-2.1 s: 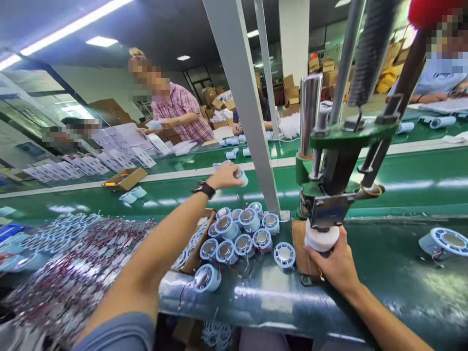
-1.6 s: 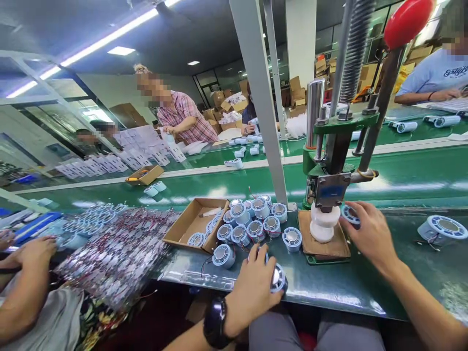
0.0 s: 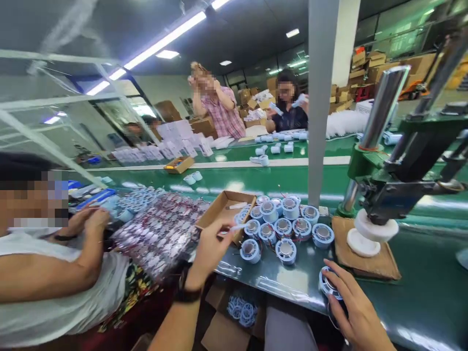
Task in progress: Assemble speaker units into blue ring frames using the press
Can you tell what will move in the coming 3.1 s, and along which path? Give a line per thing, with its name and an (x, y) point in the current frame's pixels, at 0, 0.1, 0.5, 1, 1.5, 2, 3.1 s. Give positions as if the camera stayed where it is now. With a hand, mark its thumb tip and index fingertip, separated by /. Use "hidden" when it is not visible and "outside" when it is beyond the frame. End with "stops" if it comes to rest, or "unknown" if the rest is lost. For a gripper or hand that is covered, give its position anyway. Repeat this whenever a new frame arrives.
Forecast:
blue speaker housing with wires: (331, 283) (340, 298) (368, 312) (361, 310) (334, 303) (333, 304) (340, 329)
blue spoked ring frame: (235, 229) (276, 272) (331, 283) (324, 282) (337, 295) (337, 295) (348, 323)
left hand: (237, 232)/(240, 232) (265, 264)/(272, 264) (323, 300)/(332, 270) (329, 297)/(323, 258) (334, 310)/(329, 264) (335, 311)/(329, 271) outside/(321, 279)
right hand: (331, 291)/(322, 273) (344, 305)/(332, 285) (373, 322)/(357, 296) (365, 318)/(366, 286) (345, 314)/(356, 275) (347, 312)/(363, 273) (351, 335)/(411, 317)

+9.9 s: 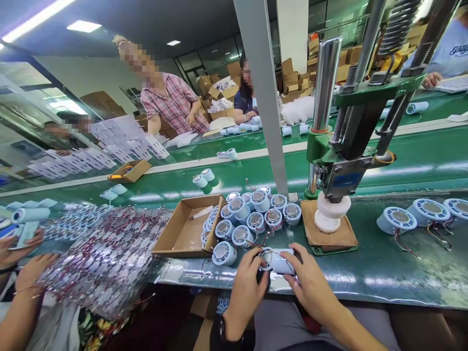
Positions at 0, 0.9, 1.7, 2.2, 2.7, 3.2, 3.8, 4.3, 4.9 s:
blue speaker housing with wires: (281, 260) (305, 265) (305, 261) stops
blue spoked ring frame: (265, 259) (267, 269) (286, 283) (292, 277) (285, 288) (279, 285) (282, 289) (278, 305) (275, 299)
left hand: (259, 268)/(266, 268) (264, 275)/(262, 260) (305, 313)/(282, 258) (315, 306)/(283, 264) (298, 322)/(282, 262) (295, 310)/(272, 265) (281, 290)/(281, 276) (274, 270)/(269, 297) (271, 272)/(270, 301)
right hand: (294, 273)/(280, 255) (304, 271)/(295, 249) unknown

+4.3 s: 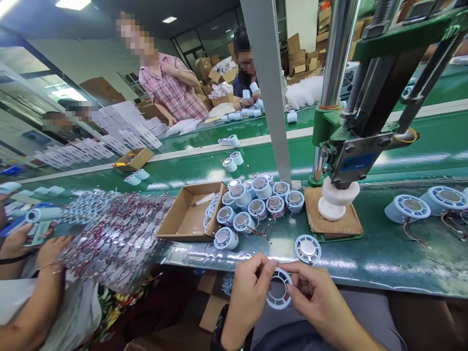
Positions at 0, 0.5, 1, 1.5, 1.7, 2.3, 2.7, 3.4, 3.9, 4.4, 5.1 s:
blue spoked ring frame: (278, 289) (276, 283) (282, 280) (279, 279) (281, 275) (281, 277) (277, 302) (278, 305) (280, 322) (279, 304) (275, 284)
left hand: (275, 256)/(270, 281) (272, 257)/(270, 285) (285, 268)/(283, 277) (252, 245)/(262, 273) (256, 264)/(251, 244) (275, 287)/(270, 260) (272, 271)/(262, 305) (267, 263)/(256, 298) (270, 277)/(256, 305) (257, 269)/(256, 295) (283, 312)/(259, 264)

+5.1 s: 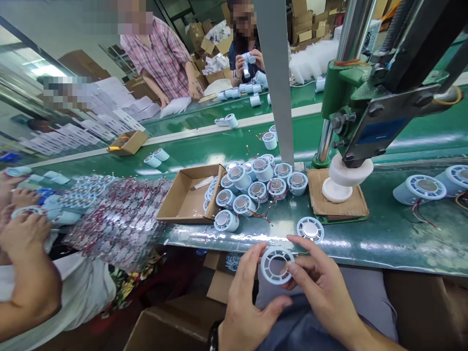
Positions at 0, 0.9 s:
blue speaker housing with wires: (310, 230) (309, 240)
blue spoked ring frame: (277, 265) (307, 236)
left hand: (285, 291)/(260, 246) (311, 247)/(305, 224)
right hand: (286, 260)/(280, 241) (313, 246)/(314, 212)

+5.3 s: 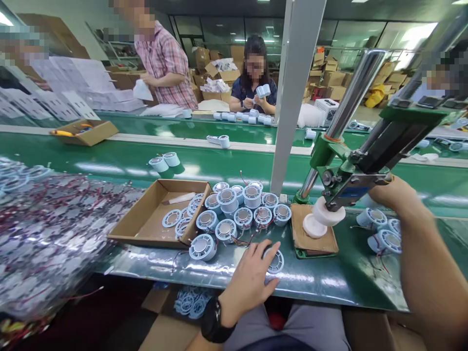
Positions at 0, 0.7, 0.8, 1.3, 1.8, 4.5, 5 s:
blue spoked ring frame: (273, 261) (264, 294) (269, 294) (290, 286) (290, 272) hidden (323, 218)
blue speaker housing with wires: hidden (287, 263) (290, 263) (290, 267) (291, 276) (321, 225) (321, 225)
blue speaker housing with wires: hidden (262, 239) (262, 239) (262, 239) (262, 239) (279, 247) (282, 248)
left hand: (270, 276)/(281, 245) (278, 318)/(239, 267) (280, 319)/(245, 272) (300, 307)/(271, 256) (286, 284)/(275, 237) (283, 255)/(289, 241) (184, 214)/(180, 212)
right hand: (374, 190)/(371, 190) (280, 263)/(276, 236) (286, 269)/(286, 245) (291, 276)/(295, 250) (296, 282)/(304, 254) unknown

